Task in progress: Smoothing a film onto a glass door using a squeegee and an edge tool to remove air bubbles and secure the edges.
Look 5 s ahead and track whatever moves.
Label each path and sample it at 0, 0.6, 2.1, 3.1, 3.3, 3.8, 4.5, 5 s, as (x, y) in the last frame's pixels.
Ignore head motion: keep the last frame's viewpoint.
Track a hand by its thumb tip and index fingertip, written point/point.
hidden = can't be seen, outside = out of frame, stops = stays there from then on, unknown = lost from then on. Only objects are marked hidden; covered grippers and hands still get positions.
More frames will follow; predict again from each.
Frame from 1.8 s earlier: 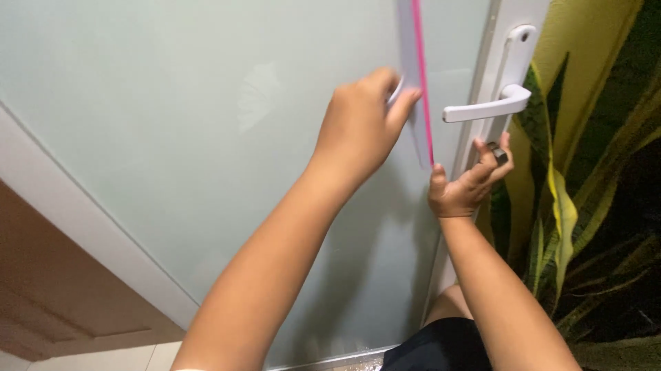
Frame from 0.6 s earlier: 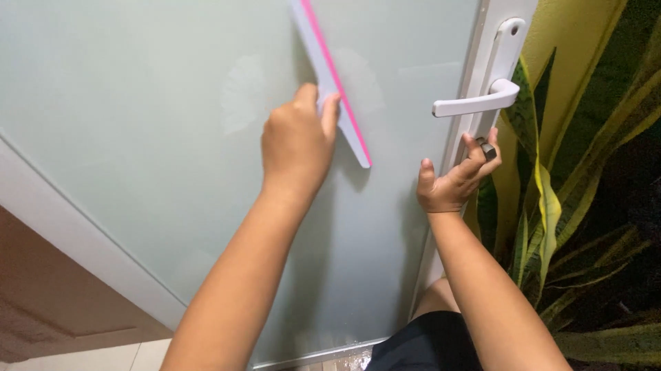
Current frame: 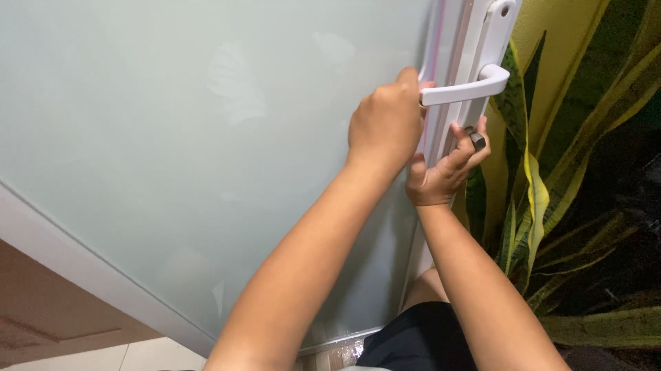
white squeegee with pink blade: (431, 74) (262, 140) (420, 18) (387, 31) (354, 49) (439, 14) (460, 10) (460, 18)
left hand: (421, 103)/(408, 98) (269, 160)/(257, 165) (424, 18)/(398, 35) (389, 37)/(359, 57) (359, 68)/(335, 81) (441, 26)/(415, 44) (453, 21)/(435, 37) (419, 70)/(439, 65)

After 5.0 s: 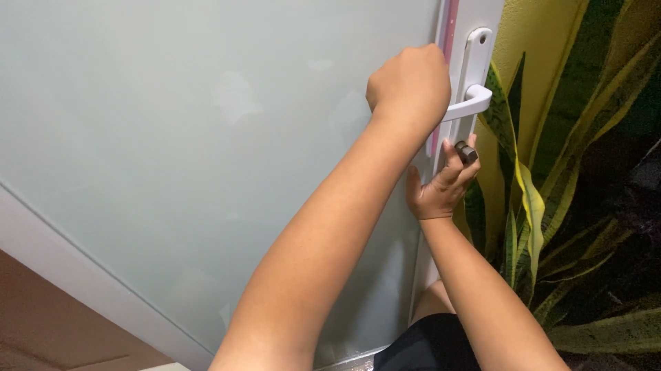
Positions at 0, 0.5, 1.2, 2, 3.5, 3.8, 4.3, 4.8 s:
white squeegee with pink blade: (446, 46) (433, 28) (416, 44) (410, 88) (430, 139) (385, 158) (427, 147) (377, 157)
left hand: (413, 93)/(430, 88) (431, 2)/(411, 25) (417, 58)/(401, 70) (416, 104)/(393, 117) (429, 157)/(413, 165) (389, 172)/(374, 183) (425, 167)/(415, 170) (376, 172)/(363, 178)
right hand: (414, 165)/(449, 143) (413, 170)/(449, 144) (414, 172)/(450, 145) (409, 170)/(448, 146) (424, 157)/(448, 145) (411, 180)/(447, 147) (423, 169)/(443, 148) (421, 178)/(444, 148)

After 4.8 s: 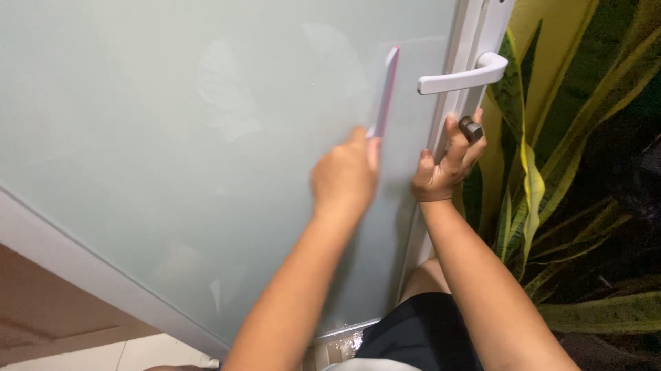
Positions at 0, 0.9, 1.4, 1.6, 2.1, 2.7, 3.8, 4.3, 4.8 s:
white squeegee with pink blade: (377, 126) (293, 59) (282, 147) (281, 164) (279, 81) (265, 80) (272, 123) (273, 180) (285, 215)
left hand: (376, 142)/(361, 148) (294, 66)/(291, 82) (284, 154)/(280, 177) (282, 169)/(286, 184) (279, 90)/(282, 113) (257, 96)/(266, 115) (271, 132)/(276, 139) (277, 187)/(277, 204) (295, 227)/(293, 241)
right hand: (422, 150)/(447, 118) (418, 149)/(448, 117) (417, 149)/(448, 118) (415, 148)/(447, 118) (414, 147)/(448, 116) (413, 148)/(447, 117) (409, 149)/(446, 117) (411, 150)/(446, 118) (330, 251)/(317, 211)

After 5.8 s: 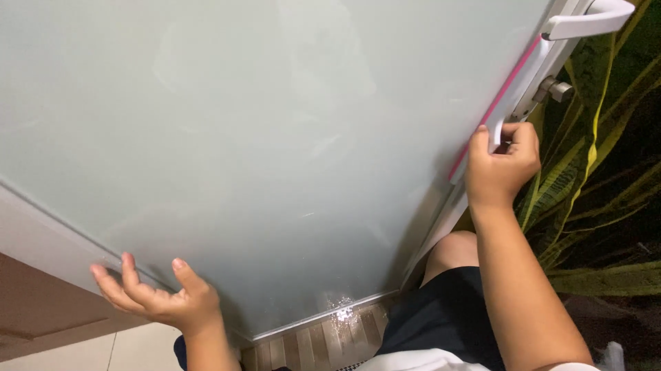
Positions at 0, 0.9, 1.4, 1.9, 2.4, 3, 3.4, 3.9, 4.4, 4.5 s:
white squeegee with pink blade: (502, 110) (461, 93) (345, 207) (348, 115) (327, 205) (293, 79) (308, 184) (163, 214) (105, 227) (103, 227)
left hand: (174, 262)/(129, 257) (179, 261)/(126, 257) (188, 261)/(137, 253) (185, 257)/(131, 255) (183, 258)/(128, 257) (169, 263)/(115, 260) (171, 261)/(115, 262) (152, 273)/(108, 268) (125, 298)/(87, 281) (126, 298)/(87, 281)
right hand: (488, 130)/(497, 138) (462, 113)/(463, 105) (345, 207)/(354, 219) (355, 117)/(348, 127) (316, 220)/(310, 228) (296, 77)/(280, 87) (298, 191)/(298, 203) (163, 252)/(186, 250) (116, 266)/(134, 259) (118, 259)/(136, 257)

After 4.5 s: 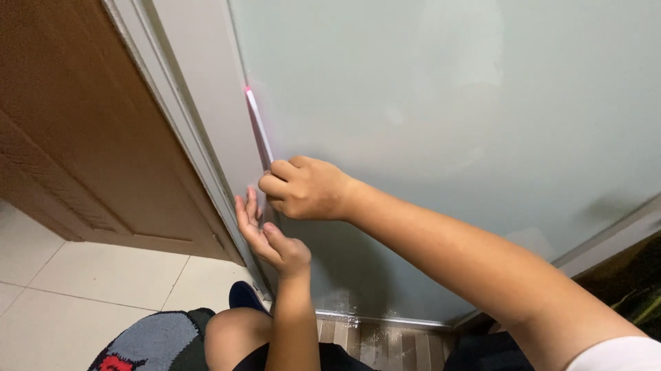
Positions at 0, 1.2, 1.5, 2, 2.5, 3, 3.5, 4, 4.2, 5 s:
white squeegee with pink blade: (268, 160) (469, 161) (501, 191) (587, 115) (484, 191) (487, 216) outside (603, 211) (505, 210) (614, 243)
left hand: (264, 224)/(237, 199) (270, 223)/(245, 202) (274, 221)/(247, 200) (294, 220)/(265, 199) (298, 216)/(270, 195) (321, 224)/(288, 197) (337, 232)/(309, 202) (310, 219)/(276, 196) (308, 219)/(274, 197) (293, 222)/(249, 212)
right hand: (269, 189)/(280, 194) (465, 178)/(461, 193) (494, 202)/(480, 213) (597, 113)/(591, 112) (481, 200)/(472, 198) (490, 229)/(483, 226) (660, 219)/outside (581, 219)/(598, 226) (489, 227)/(506, 229) (599, 254)/(611, 267)

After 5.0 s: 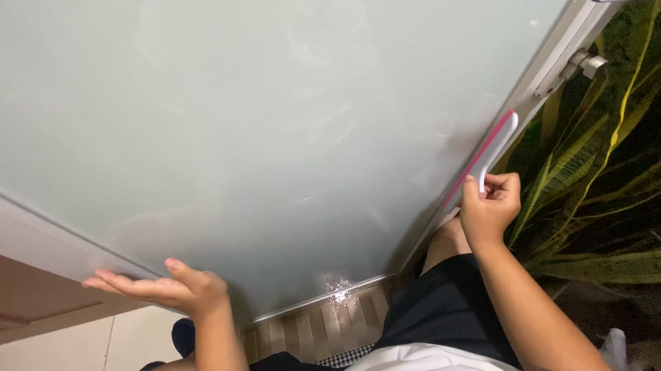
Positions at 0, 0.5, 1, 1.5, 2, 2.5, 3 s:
white squeegee with pink blade: (482, 163) (458, 161) (364, 199) (394, 170) (342, 197) (325, 212) (314, 210)
right hand: (474, 177)/(485, 186) (444, 172)/(458, 180) (361, 209)/(373, 222) (396, 171)/(396, 175) (342, 203)/(345, 215) (325, 214)/(328, 226) (308, 219)/(310, 227)

